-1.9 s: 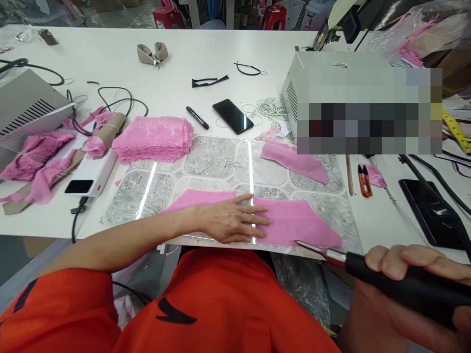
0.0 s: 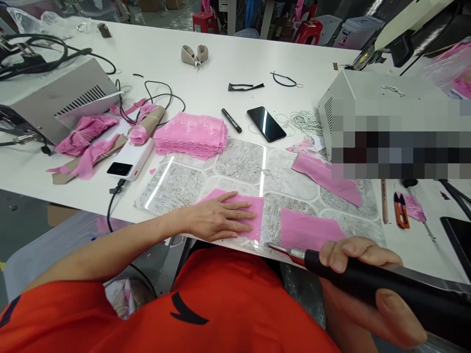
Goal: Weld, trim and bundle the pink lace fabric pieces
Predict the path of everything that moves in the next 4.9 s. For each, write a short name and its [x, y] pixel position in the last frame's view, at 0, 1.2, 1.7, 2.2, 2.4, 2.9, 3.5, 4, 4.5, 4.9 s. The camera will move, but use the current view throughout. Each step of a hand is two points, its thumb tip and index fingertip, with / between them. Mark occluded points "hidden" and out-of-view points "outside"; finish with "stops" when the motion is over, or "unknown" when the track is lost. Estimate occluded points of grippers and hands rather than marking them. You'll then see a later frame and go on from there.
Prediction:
black handheld ultrasonic welding tool: [394, 291] [377, 281] [319, 255] [276, 237] [255, 234] [208, 224] [198, 222] [214, 210] [208, 209] [265, 191]
left hand: [235, 237]/[252, 233] [237, 244]/[252, 231] [189, 212]/[208, 211] [177, 212]/[201, 212] [179, 212]/[201, 212] [181, 214]/[201, 213] [180, 216]/[200, 215] [166, 217]/[185, 218] [169, 217]/[186, 218] [187, 218]/[201, 214]
right hand: [384, 295]/[367, 261] [353, 275]/[342, 256] unknown

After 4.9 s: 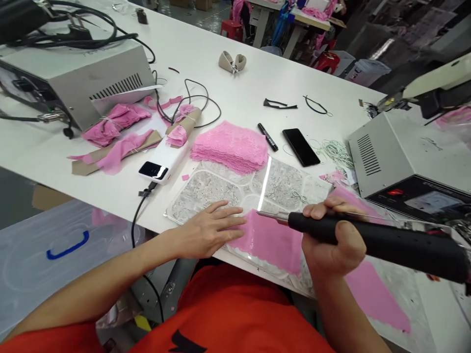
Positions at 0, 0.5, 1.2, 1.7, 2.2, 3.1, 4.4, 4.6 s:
black handheld ultrasonic welding tool: [372, 242] [366, 234] [451, 260] outside outside outside outside outside
left hand: [229, 238]/[243, 235] [237, 240]/[248, 234] [242, 233]/[256, 229] [274, 246]/[286, 239] [285, 254]/[296, 241] [291, 271]/[301, 254] [289, 296]/[303, 281] [290, 296]/[304, 281]
right hand: [336, 224]/[338, 215] [327, 217]/[329, 208] [395, 236]/[394, 224] [422, 257]/[417, 243] [423, 257]/[420, 244] [439, 267]/[435, 252] [456, 299]/[443, 280] [453, 305]/[437, 285]

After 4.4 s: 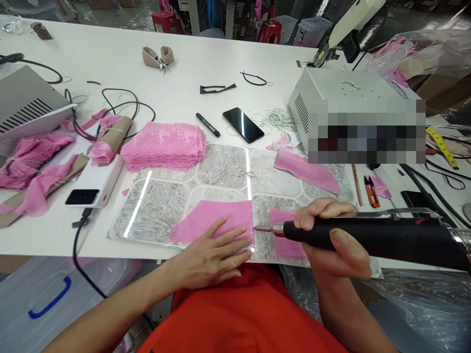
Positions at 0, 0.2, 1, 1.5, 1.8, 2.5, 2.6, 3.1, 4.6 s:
black handheld ultrasonic welding tool: [368, 238] [366, 242] [333, 219] [299, 207] [294, 206] [257, 199] [256, 199] [232, 212] [204, 224]
left hand: [240, 274]/[251, 255] [240, 274]/[252, 256] [191, 235]/[206, 221] [190, 235]/[204, 221] [190, 237]/[203, 223] [178, 243]/[192, 228] [176, 244]/[190, 228] [167, 256]/[179, 236] [164, 264]/[174, 240]
right hand: [333, 231]/[326, 217] [331, 237]/[323, 223] [299, 206]/[296, 197] [272, 199]/[269, 192] [269, 197]/[266, 192] [234, 194]/[235, 191] [234, 194]/[235, 190] [213, 206]/[211, 198] [187, 219]/[188, 214]

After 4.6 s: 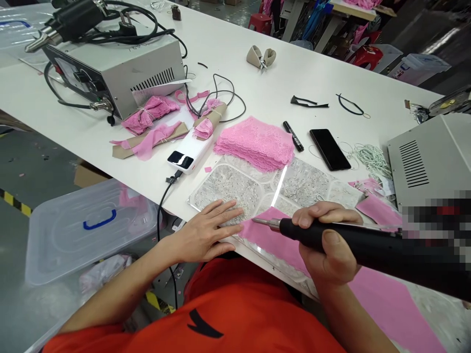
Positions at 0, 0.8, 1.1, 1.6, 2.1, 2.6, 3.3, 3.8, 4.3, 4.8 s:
black handheld ultrasonic welding tool: [368, 248] [349, 249] outside outside outside outside outside outside outside outside
left hand: [233, 247]/[245, 229] [229, 243]/[245, 229] [271, 252]/[293, 251] [362, 298]/[367, 288] [355, 294]/[370, 282] [361, 289]/[379, 283] [362, 299]/[371, 286] [361, 303]/[366, 281] [361, 303]/[367, 282] [361, 324]/[372, 309]
right hand: [325, 229]/[326, 224] [309, 231]/[310, 225] outside outside outside outside outside outside outside outside

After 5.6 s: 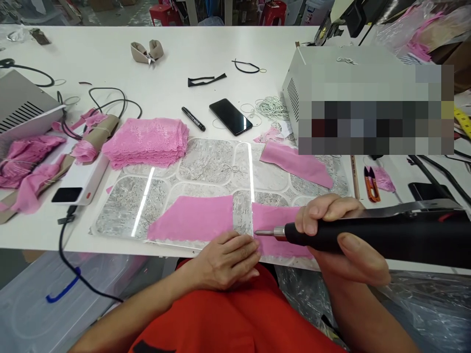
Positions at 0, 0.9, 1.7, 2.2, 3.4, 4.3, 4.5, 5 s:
black handheld ultrasonic welding tool: [375, 237] [416, 235] [458, 240] [460, 247] outside outside outside outside
left hand: [258, 272]/[263, 256] [260, 237]/[265, 221] [261, 237]/[265, 219] [261, 237]/[266, 218] [260, 234]/[269, 216] [262, 234]/[274, 216] stops
right hand: [344, 237]/[332, 220] [373, 222]/[366, 210] [408, 224]/[401, 210] [398, 224]/[395, 214] [438, 228]/[438, 217] outside outside outside

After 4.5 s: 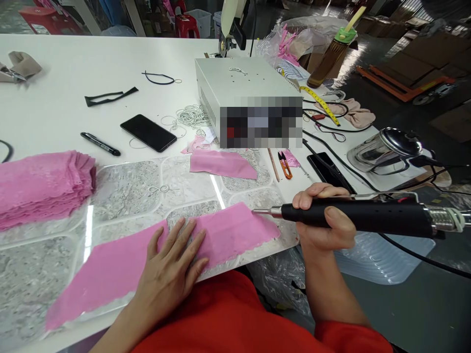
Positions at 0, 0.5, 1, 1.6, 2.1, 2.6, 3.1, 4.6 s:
black handheld ultrasonic welding tool: [361, 217] [371, 220] [376, 225] [410, 241] [400, 227] [362, 239] [321, 251] hidden
pink lace fabric piece: [108, 272] [108, 272] [108, 272] [108, 272] [108, 272] [108, 272] [108, 272] [103, 257]
pink lace fabric piece: [234, 231] [234, 231] [234, 231] [234, 231] [234, 231] [234, 231] [163, 255] [82, 263]
left hand: [203, 254]/[208, 232] [203, 254]/[209, 232] [204, 253]/[209, 232] [203, 254]/[208, 232] [235, 267]/[239, 256] [278, 235]/[279, 233] [104, 248]/[106, 255] outside
right hand: [327, 211]/[323, 201] [336, 210]/[330, 203] [340, 218]/[335, 209] [370, 232]/[364, 223] [389, 220]/[389, 208] unknown

